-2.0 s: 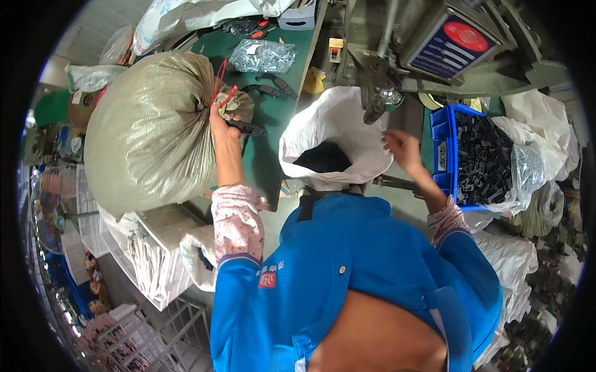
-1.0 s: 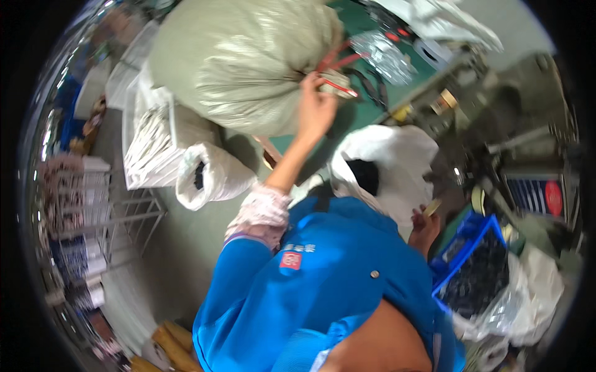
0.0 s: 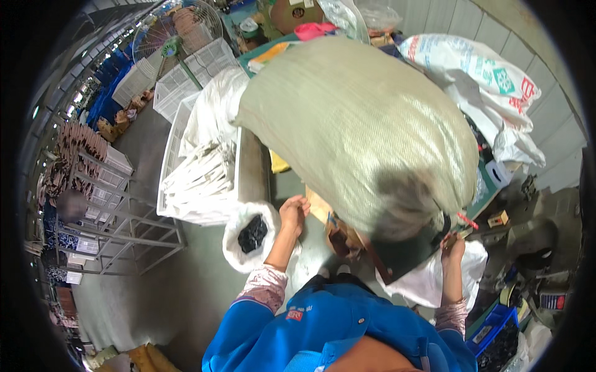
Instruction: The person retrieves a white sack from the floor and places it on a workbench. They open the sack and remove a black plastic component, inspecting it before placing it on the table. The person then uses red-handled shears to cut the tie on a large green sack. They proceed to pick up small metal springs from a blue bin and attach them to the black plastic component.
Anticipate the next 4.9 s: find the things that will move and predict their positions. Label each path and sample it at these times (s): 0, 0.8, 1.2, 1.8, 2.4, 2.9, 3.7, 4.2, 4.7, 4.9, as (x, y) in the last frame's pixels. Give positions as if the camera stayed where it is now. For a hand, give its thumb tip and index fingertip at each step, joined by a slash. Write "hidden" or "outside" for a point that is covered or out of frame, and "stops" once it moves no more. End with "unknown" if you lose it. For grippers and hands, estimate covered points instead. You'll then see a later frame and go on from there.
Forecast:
red plastic tie string: (465, 220) (465, 220) (465, 220) (465, 220) (447, 214) (443, 192) (449, 236) (430, 248) (424, 246) (424, 247)
small knife with yellowish handle: (453, 236) hidden hidden (456, 237) (426, 231) (449, 171) (426, 257) (441, 206) (427, 207) hidden
curved black plastic component: (442, 230) (442, 230) (442, 230) (442, 230) (433, 228) (425, 227) hidden hidden hidden hidden
left hand: (299, 201)/(301, 196) (267, 149)/(276, 146) (266, 139)/(275, 138) (317, 240)/(318, 246) (423, 200)/(424, 203) (416, 200)/(419, 200) (424, 202)/(419, 212) (421, 208)/(417, 213) (418, 213)/(411, 216) (420, 212)/(414, 214)
right hand: (457, 232)/(453, 232) (448, 247)/(446, 246) (438, 253)/(436, 251) (451, 233)/(450, 229) (422, 232)/(418, 229) (447, 157)/(443, 162) (419, 255)/(416, 248) (441, 211)/(434, 206) (426, 213)/(424, 217) (425, 211)/(426, 212)

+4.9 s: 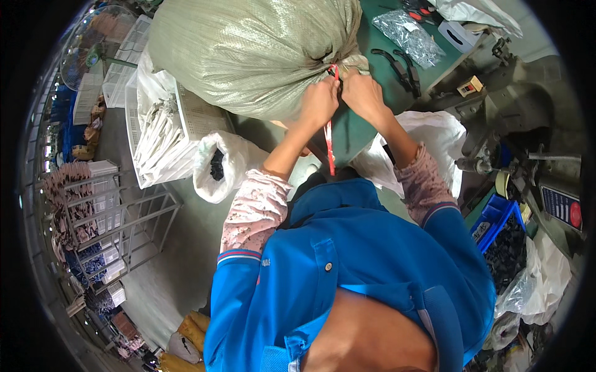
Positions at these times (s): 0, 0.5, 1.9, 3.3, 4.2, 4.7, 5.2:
red plastic tie string: (331, 116) (328, 116) (325, 124) (343, 108) (334, 111) (330, 116) (336, 122)
small knife with yellowish handle: hidden hidden (373, 139) (395, 131) (394, 151) (390, 145) (374, 140)
curved black plastic component: hidden hidden (358, 132) (382, 136) (384, 137) (377, 128) (362, 130)
left hand: (337, 82)/(333, 87) (338, 87)/(334, 91) (340, 131)/(345, 126) (363, 113)/(365, 110) (358, 114)/(359, 119) (355, 123)/(356, 121) (344, 131)/(339, 129)
right hand: (344, 80)/(352, 81) (344, 81)/(349, 82) (362, 145)/(368, 143) (384, 127)/(377, 122) (382, 142)/(383, 129) (379, 137)/(377, 123) (369, 141)/(369, 127)

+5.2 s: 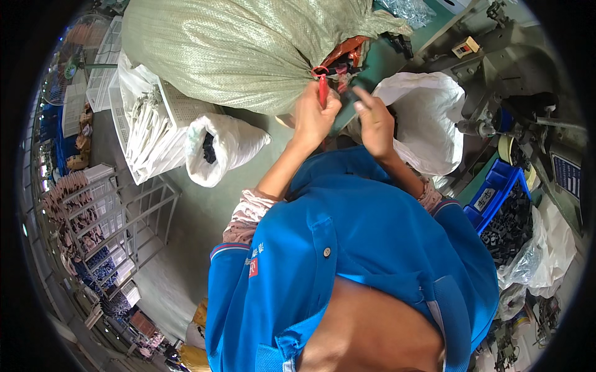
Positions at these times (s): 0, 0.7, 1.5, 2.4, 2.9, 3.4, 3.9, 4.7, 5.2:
red plastic tie string: (323, 89) (318, 97) (331, 101) (275, 118) (198, 125) (219, 72) hidden hidden hidden
small knife with yellowish handle: (365, 104) (384, 103) (372, 91) (339, 116) (288, 137) (336, 174) (388, 207) (437, 183) hidden
curved black plastic component: (352, 95) (353, 108) (352, 115) (319, 136) (279, 144) (329, 175) (370, 207) (414, 149) (417, 142)
left hand: (331, 98)/(326, 96) (340, 106)/(344, 101) (345, 113)/(347, 108) (302, 123)/(302, 128) (204, 115)/(209, 122) (215, 73)/(219, 68) (227, 80)/(233, 77) (424, 161)/(431, 152) (417, 135)/(416, 138)
right hand: (360, 106)/(358, 91) (364, 101)/(357, 93) (355, 101)/(352, 101) (326, 121)/(316, 123) (274, 153)/(281, 138) (326, 175)/(331, 176) (375, 203)/(375, 206) (439, 172)/(423, 173) (503, 112)/(502, 107)

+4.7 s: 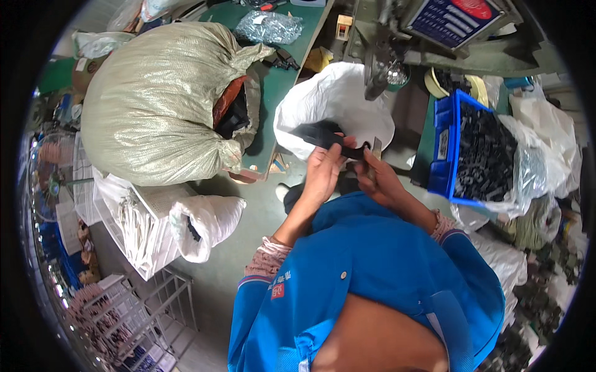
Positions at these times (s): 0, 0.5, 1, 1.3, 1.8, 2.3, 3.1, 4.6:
curved black plastic component: (328, 142) (321, 135) (280, 158) (239, 135) (273, 155) (281, 130) (265, 124) (329, 142)
curved black plastic component: (277, 62) (277, 62) (277, 62) (277, 62) (279, 63) (282, 67) (307, 98) (341, 145)
left hand: (336, 146)/(341, 135) (315, 128)/(320, 132) (290, 150)/(284, 146) (256, 127)/(249, 128) (286, 160)/(280, 160) (281, 134)/(285, 131) (260, 125)/(268, 119) (324, 119)/(337, 130)
right hand: (369, 148)/(356, 158) (415, 57)/(412, 54) (415, 85)/(414, 82) (335, 123)/(331, 119) (282, 66)/(287, 55) (289, 70)/(284, 54) (339, 93)/(334, 84) (359, 130)/(346, 118)

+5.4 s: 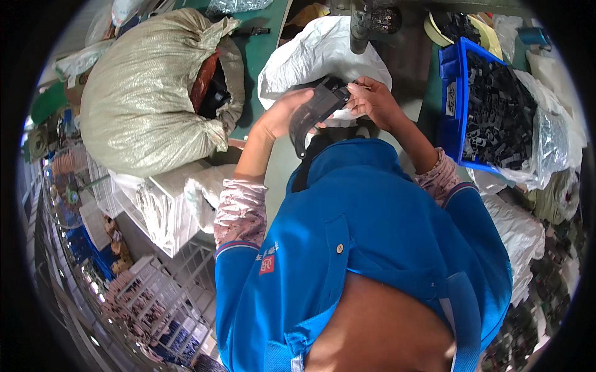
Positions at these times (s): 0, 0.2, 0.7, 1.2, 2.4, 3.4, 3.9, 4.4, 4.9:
curved black plastic component: (308, 114) (301, 105) (304, 87) (286, 67) (323, 87) (331, 99) (355, 102) (433, 95) (434, 96)
curved black plastic component: (326, 104) (323, 99) (328, 88) (328, 87) hidden hidden hidden hidden hidden
left hand: (311, 88)/(327, 95) (309, 82)/(324, 88) (311, 69)/(327, 79) (290, 62)/(286, 61) (337, 85)/(337, 82) (346, 101)/(344, 94) (368, 106)/(365, 106) (449, 99)/(448, 97) (447, 105)/(450, 95)
right hand: (351, 84)/(350, 89) (349, 84)/(349, 91) (349, 72)/(352, 84) (383, 63)/(384, 55) (385, 13)/(386, 11) (353, 25)/(355, 24) (527, 124)/(535, 121) (538, 150)/(542, 149) (515, 125)/(533, 121)

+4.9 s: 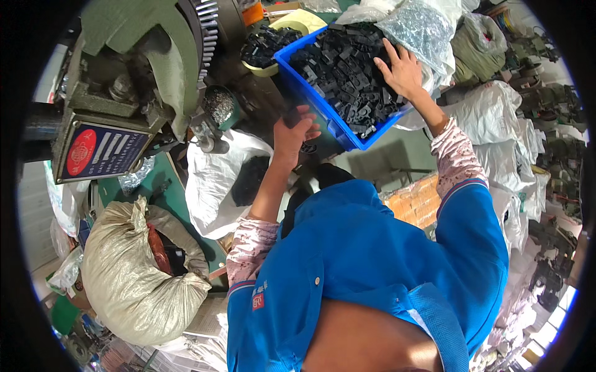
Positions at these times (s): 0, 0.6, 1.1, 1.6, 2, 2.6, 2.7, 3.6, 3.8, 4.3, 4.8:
curved black plastic component: (296, 124) hidden hidden (313, 63) (276, 81) (325, 55) (346, 51) (376, 47) (382, 48) (378, 47) hidden
clear plastic bag of small metal parts: (422, 33) (416, 33) (416, 33) (416, 33) (416, 33) (417, 29) (415, 27) (411, 25) (411, 25) (410, 24) (397, 29)
left hand: (309, 120)/(307, 108) (351, 47)/(362, 18) (345, 65)/(354, 41) (325, 72)/(324, 51) (280, 64)/(278, 59) (341, 48)/(342, 46) (363, 49)/(362, 48) (397, 52)/(394, 51) (403, 52)/(398, 52) (397, 55)/(396, 57) (374, 47)/(374, 53)
right hand: (377, 60)/(386, 38) (373, 65)/(378, 40) (363, 71)/(371, 46) (339, 89)/(339, 65) (348, 68)/(349, 46) (420, 58)/(423, 50) (415, 58)/(417, 50) (413, 53)/(415, 50) (411, 50)/(412, 47) (414, 38)/(418, 37) (427, 20)/(430, 18)

